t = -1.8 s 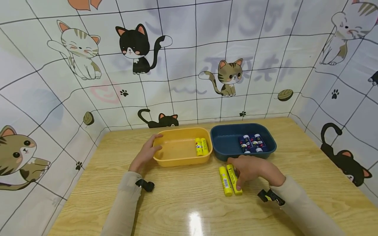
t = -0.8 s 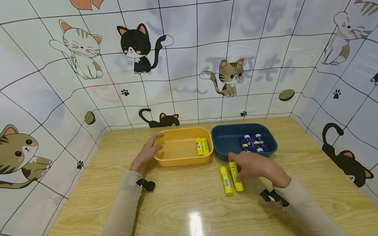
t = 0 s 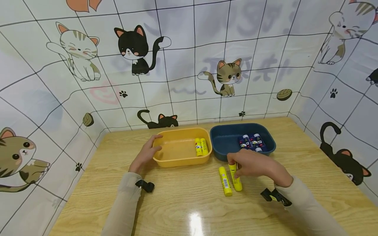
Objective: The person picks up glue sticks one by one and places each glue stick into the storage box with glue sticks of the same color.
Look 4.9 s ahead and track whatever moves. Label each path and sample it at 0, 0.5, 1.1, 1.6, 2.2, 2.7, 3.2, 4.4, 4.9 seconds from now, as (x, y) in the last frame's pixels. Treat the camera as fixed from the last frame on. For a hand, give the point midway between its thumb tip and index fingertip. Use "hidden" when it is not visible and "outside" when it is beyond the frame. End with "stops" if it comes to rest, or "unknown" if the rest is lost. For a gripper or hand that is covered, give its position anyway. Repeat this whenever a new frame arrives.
yellow glue stick: (236, 176) (234, 172) (229, 166) (216, 148) (197, 140) (192, 140) (192, 145) (192, 148) (192, 148)
right hand: (235, 174) (235, 171) (231, 164) (218, 146) (198, 134) (193, 135) (192, 137) (194, 141) (194, 143)

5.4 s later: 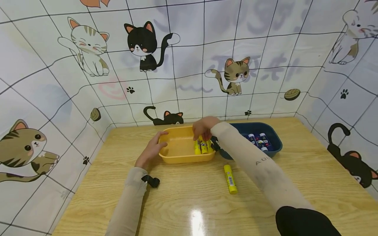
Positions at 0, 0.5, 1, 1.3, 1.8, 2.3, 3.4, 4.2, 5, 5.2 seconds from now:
right hand: (198, 139) (199, 135) (216, 145) (226, 155) (230, 167) (231, 168) (229, 176) (228, 176) (228, 172) (228, 172)

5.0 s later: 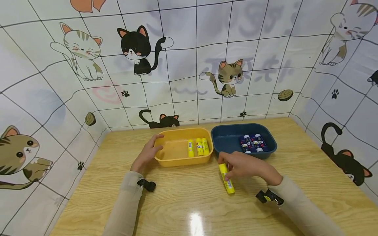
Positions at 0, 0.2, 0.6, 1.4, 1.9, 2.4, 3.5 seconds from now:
yellow glue stick: (227, 178) (226, 179) (225, 178) (211, 164) (196, 145) (185, 141) (187, 146)
right hand: (224, 173) (223, 173) (221, 173) (210, 161) (195, 141) (183, 138) (186, 141)

